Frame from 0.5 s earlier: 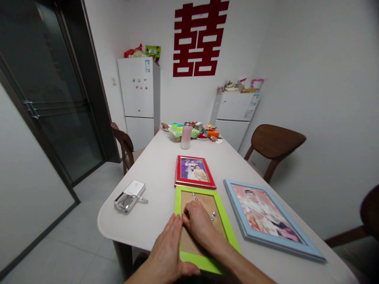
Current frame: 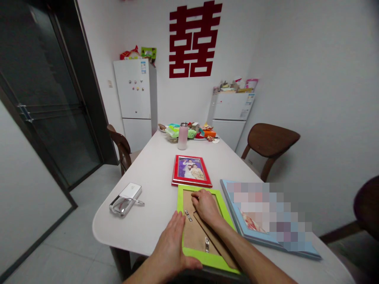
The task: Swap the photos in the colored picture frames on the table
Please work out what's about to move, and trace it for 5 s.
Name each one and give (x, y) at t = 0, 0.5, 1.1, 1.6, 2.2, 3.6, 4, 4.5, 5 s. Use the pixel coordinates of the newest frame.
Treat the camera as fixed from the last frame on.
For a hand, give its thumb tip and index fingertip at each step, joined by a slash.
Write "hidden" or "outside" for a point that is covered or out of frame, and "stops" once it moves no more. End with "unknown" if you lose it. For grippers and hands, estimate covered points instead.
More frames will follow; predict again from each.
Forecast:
lime green picture frame: (203, 221) (201, 222) (203, 222) (203, 220) (206, 222) (210, 223) (213, 224) (218, 225) (222, 223)
brown backing board of the green frame: (202, 221) (201, 222) (202, 221) (202, 219) (206, 221) (155, 213) (154, 216) (158, 217) (153, 215)
photo of a woman in a yellow dress with cream card back: hidden hidden hidden hidden hidden (208, 222) (212, 223) (218, 223) (215, 218)
white and silver power bank: (126, 199) (126, 199) (131, 192) stops
left hand: (195, 271)/(186, 217) (171, 233)/(166, 205) (133, 196)/(130, 186) (188, 229)/(182, 207) (187, 224)/(180, 203) (148, 205)/(150, 200) (145, 209)/(143, 197) (146, 213)/(144, 200) (212, 242)/(199, 204)
right hand: (195, 196)/(192, 195) (195, 196)/(193, 194) (196, 197)/(192, 193) (195, 196)/(193, 193) (208, 229)/(198, 223) (226, 220)/(225, 211) (232, 218)/(229, 205) (238, 215)/(237, 195) (233, 208)/(235, 190)

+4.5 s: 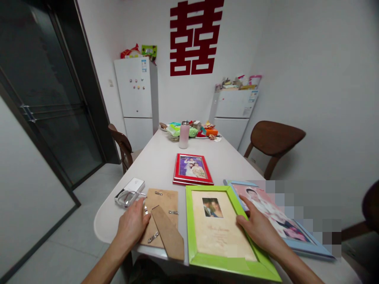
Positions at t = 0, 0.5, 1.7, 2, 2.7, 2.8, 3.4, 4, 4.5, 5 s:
lime green picture frame: (220, 225) (224, 223) (213, 224) stops
photo of a woman in a yellow dress with cream card back: (220, 223) (217, 218) (182, 218) (182, 218) (190, 192) (199, 199) (217, 221) (216, 220) (213, 220) (211, 219)
left hand: (148, 212)/(146, 199) (214, 242)/(200, 204) (161, 231)/(165, 212) (163, 230)/(165, 211) (182, 214)/(182, 197) (190, 218)/(192, 204) (201, 252)/(196, 222) (205, 248)/(207, 229) (201, 238)/(205, 227) (157, 236)/(153, 211)
right hand: (241, 215)/(240, 195) (236, 208)/(238, 189) (230, 218)/(227, 212) (204, 213)/(204, 202) (200, 204)/(195, 201) (208, 203)/(201, 200) (224, 208)/(218, 199) (223, 208)/(224, 198) (219, 216)/(217, 206) (195, 227)/(190, 215)

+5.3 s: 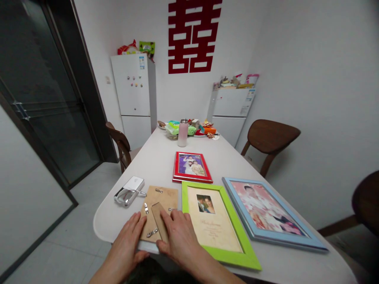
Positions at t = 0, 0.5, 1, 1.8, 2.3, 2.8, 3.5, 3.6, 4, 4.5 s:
brown backing board of the green frame: (160, 213) (188, 210) (218, 214) (216, 211) (216, 210) (213, 212) (214, 213) (213, 213) (211, 213) (210, 214)
left hand: (140, 249)/(146, 219) (178, 246)/(174, 214) (208, 249)/(201, 224) (212, 266)/(207, 232) (209, 260)/(205, 234) (204, 259)/(203, 236) (202, 260)/(201, 234) (201, 260)/(201, 235) (202, 261)/(200, 234) (201, 261)/(200, 229)
right hand: (161, 241)/(161, 213) (207, 234)/(194, 211) (234, 238)/(222, 220) (226, 225)/(221, 216) (230, 209)/(225, 212) (227, 217)/(220, 216) (219, 241)/(206, 232) (213, 229)/(201, 221) (196, 217)/(192, 217) (199, 194)/(198, 194)

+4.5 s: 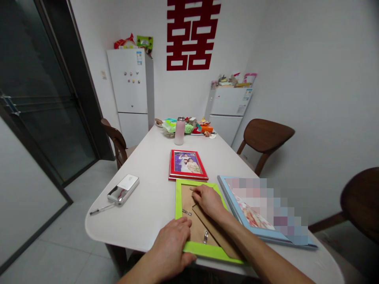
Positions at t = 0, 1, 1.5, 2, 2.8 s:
lime green picture frame: (203, 215) (205, 212) (221, 210) (275, 198) (264, 205)
brown backing board of the green frame: (202, 214) (207, 212) (221, 206) hidden hidden
photo of a woman in a yellow dress with cream card back: hidden hidden hidden (276, 197) (264, 204)
left hand: (194, 260)/(194, 228) (206, 250)/(208, 239) (229, 242)/(221, 234) (287, 231)/(243, 192) (260, 239)/(251, 216)
right hand: (194, 193)/(193, 193) (225, 200)/(220, 197) (219, 224)/(199, 226) unknown

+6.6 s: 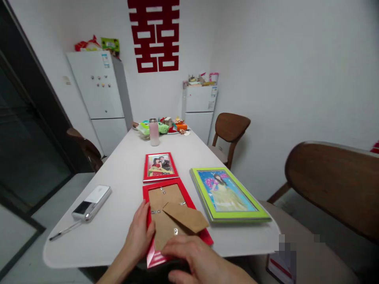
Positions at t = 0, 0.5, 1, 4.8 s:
red picture frame: (171, 216) (159, 217) (162, 216) (173, 215)
brown backing board of the red frame: (170, 215) (161, 216) (163, 216) (115, 221)
left hand: (151, 219)/(151, 202) (143, 221)/(144, 202) (141, 222)/(145, 200) (141, 211)/(140, 197)
right hand: (176, 265)/(162, 254) (176, 225)/(172, 229) (177, 203)/(176, 206) (182, 196)/(184, 170)

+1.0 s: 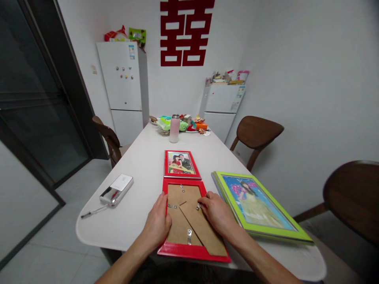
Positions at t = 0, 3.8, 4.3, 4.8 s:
red picture frame: (189, 215) (220, 220) (217, 224) (202, 221)
brown backing board of the red frame: (188, 214) (140, 209) stops
purple wedding photo with cream card back: hidden (228, 216) (222, 211) (205, 205)
left hand: (166, 216)/(169, 194) (172, 206)/(168, 192) (213, 198)/(201, 175) unknown
right hand: (203, 204)/(200, 206) (223, 199)/(220, 172) (217, 199)/(214, 171) (219, 214)/(213, 200)

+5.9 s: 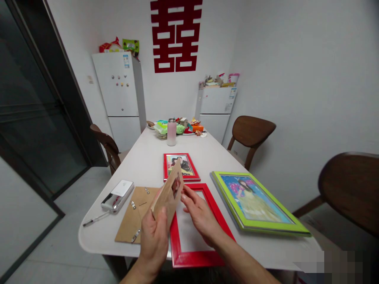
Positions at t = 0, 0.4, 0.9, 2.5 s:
brown backing board of the red frame: (140, 214) (140, 214) (140, 214) (157, 201)
purple wedding photo with cream card back: (169, 194) (202, 215) (199, 217) (206, 213)
left hand: (167, 210)/(165, 192) (176, 223)/(170, 201) (193, 269)/(190, 229) (148, 235)/(146, 206)
right hand: (184, 195)/(180, 186) (210, 199)/(202, 188) (205, 198)/(200, 195) (169, 222)/(166, 198)

